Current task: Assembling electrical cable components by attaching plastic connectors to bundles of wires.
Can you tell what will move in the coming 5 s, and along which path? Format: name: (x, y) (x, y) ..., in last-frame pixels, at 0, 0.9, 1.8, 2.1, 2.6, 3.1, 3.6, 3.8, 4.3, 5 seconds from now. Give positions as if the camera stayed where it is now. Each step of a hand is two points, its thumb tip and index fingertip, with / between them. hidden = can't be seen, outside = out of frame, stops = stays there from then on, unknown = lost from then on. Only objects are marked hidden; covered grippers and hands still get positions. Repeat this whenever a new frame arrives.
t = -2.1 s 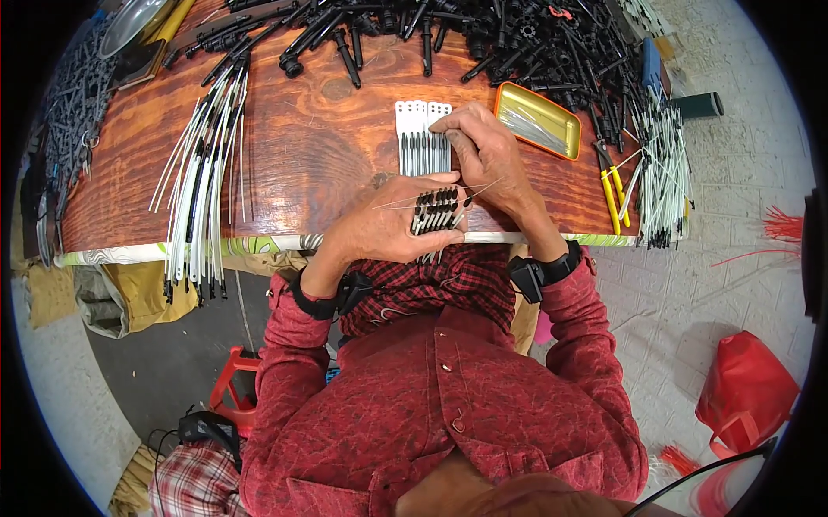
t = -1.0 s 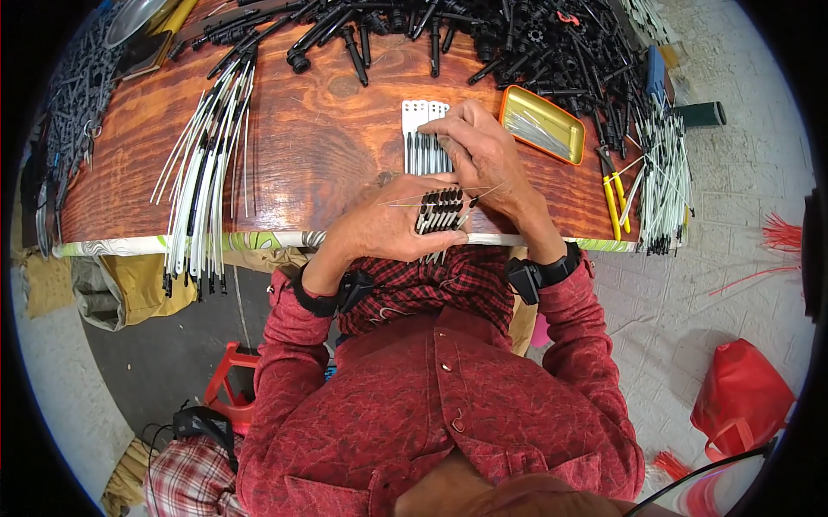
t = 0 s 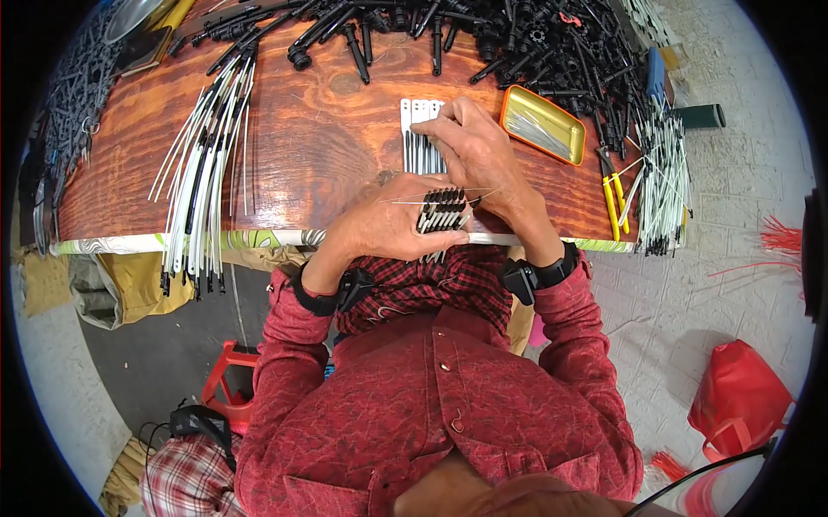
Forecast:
bundle of white ribs with black tips: (435, 187) (433, 188) (435, 186) (436, 186) (435, 185) (436, 189) (437, 187) (437, 183) (478, 318) (461, 320)
left hand: (462, 242)/(460, 219) (463, 243)/(459, 225) (455, 234)/(450, 222) (461, 242)/(457, 220) (456, 234)/(450, 226) (458, 239)/(453, 228) (453, 234)/(448, 227) (450, 230)/(446, 224) (489, 375)/(489, 367) (483, 301)/(489, 269)
right hand: (435, 141)/(423, 127) (437, 145)/(411, 126) (461, 135)/(449, 125) (481, 144)/(471, 132) (444, 115)/(436, 102) (416, 139)/(386, 130) (427, 130)/(428, 121) (431, 128)/(433, 118) (491, 283)/(423, 279) (467, 311)/(432, 258)

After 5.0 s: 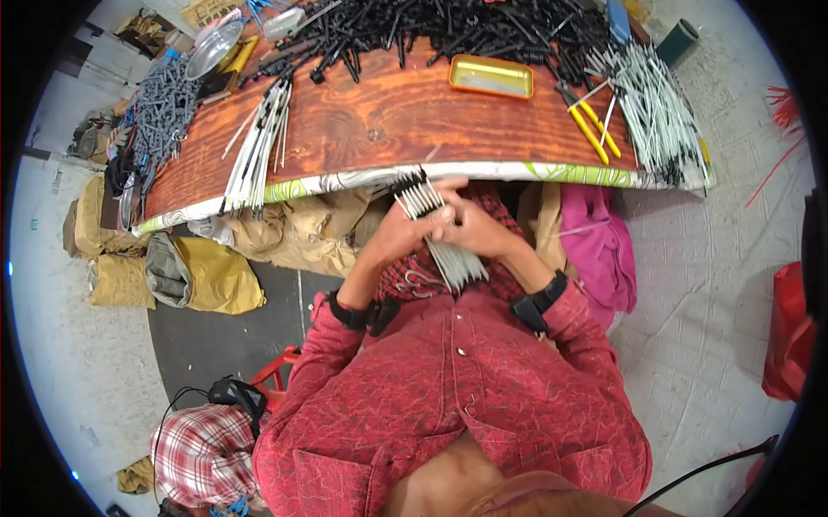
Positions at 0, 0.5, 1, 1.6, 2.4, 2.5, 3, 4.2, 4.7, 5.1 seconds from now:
bundle of white ribs with black tips: (444, 242) (437, 244) (443, 245) (463, 229) (453, 238) stops
black plastic tubular connector: (321, 67) (321, 67) (321, 67) (319, 78) (410, 180) (411, 181) (421, 181) stops
left hand: (451, 210)/(461, 190) (434, 193)/(455, 184) (438, 182)/(460, 192) (339, 85)/(330, 71) (399, 188)/(405, 159) (399, 187)/(405, 158) (410, 188)/(416, 159) (410, 182)/(421, 163) stops
right hand: (440, 223)/(420, 196) (420, 239)/(412, 228) (419, 214)/(411, 214) (450, 191)/(444, 207) (436, 211)/(426, 222) (437, 211)/(426, 222) (443, 201)/(429, 207) stops

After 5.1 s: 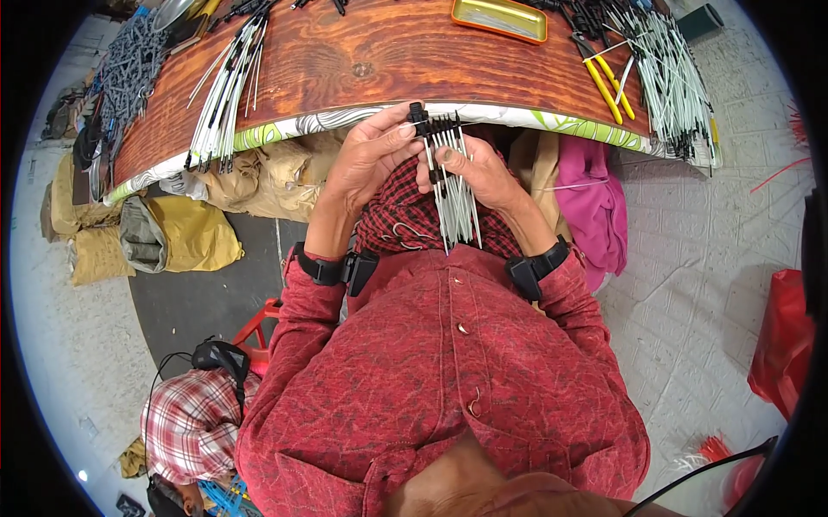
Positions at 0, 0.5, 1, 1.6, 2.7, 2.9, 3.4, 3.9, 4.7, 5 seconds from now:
bundle of white ribs with black tips: (453, 185) (450, 186) (450, 186) (447, 189) (423, 193) (423, 191) (416, 201) stops
black plastic tubular connector: (419, 121) (415, 128) (414, 125) (408, 126) (387, 129) (387, 126) (381, 142) (380, 140) (383, 146) (379, 148)
left hand: (407, 129)/(418, 107) (405, 135)/(414, 107) (417, 146)/(414, 104) (416, 141)/(410, 107) (389, 143)/(392, 112) (387, 142)/(393, 108) (376, 156)/(390, 119) (374, 157)/(384, 122) (384, 161)/(391, 131) (376, 162)/(388, 133)
right hand: (443, 148)/(423, 157) (438, 152)/(419, 157) (434, 151)/(417, 153) (426, 156)/(417, 160) (405, 156)/(405, 167) (407, 154)/(405, 167) (397, 169)/(400, 180) (395, 168)/(397, 180) (402, 178)/(403, 183) (406, 177)/(403, 180)

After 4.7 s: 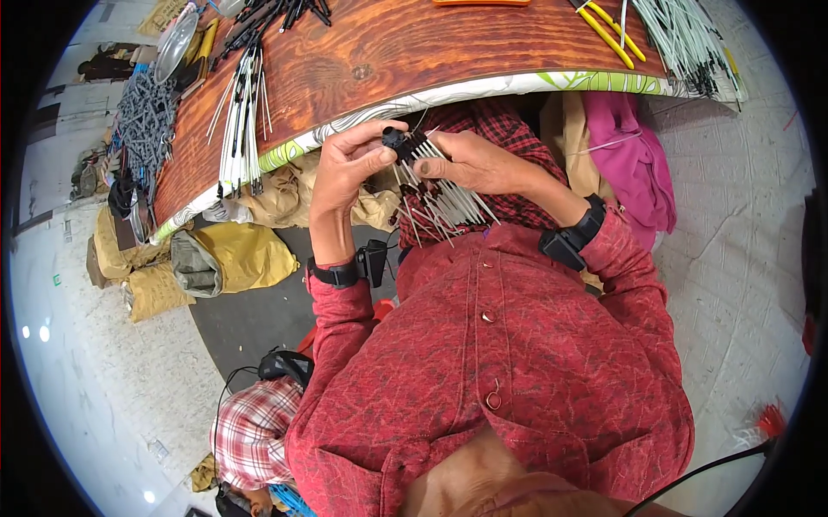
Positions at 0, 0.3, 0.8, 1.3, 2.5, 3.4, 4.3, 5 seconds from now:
bundle of white ribs with black tips: (439, 191) (439, 191) (439, 194) (439, 196) (426, 157) (427, 157) (421, 148) (417, 148)
black plastic tubular connector: (395, 140) (392, 143) (389, 150) (391, 150) (395, 103) (387, 105) (386, 92) (381, 97)
left hand: (398, 154)/(401, 123) (391, 156)/(399, 126) (385, 167)/(397, 131) (385, 170)/(401, 131) (387, 118)/(384, 78) (394, 120)/(388, 89) (392, 110)/(390, 83) (395, 111)/(390, 80)
right hand: (418, 167)/(425, 171) (422, 165)/(425, 169) (414, 165)/(426, 165) (416, 170)/(431, 167) (410, 134)/(427, 134) (416, 139)/(428, 137) (410, 123)/(427, 124) (401, 132)/(423, 126)

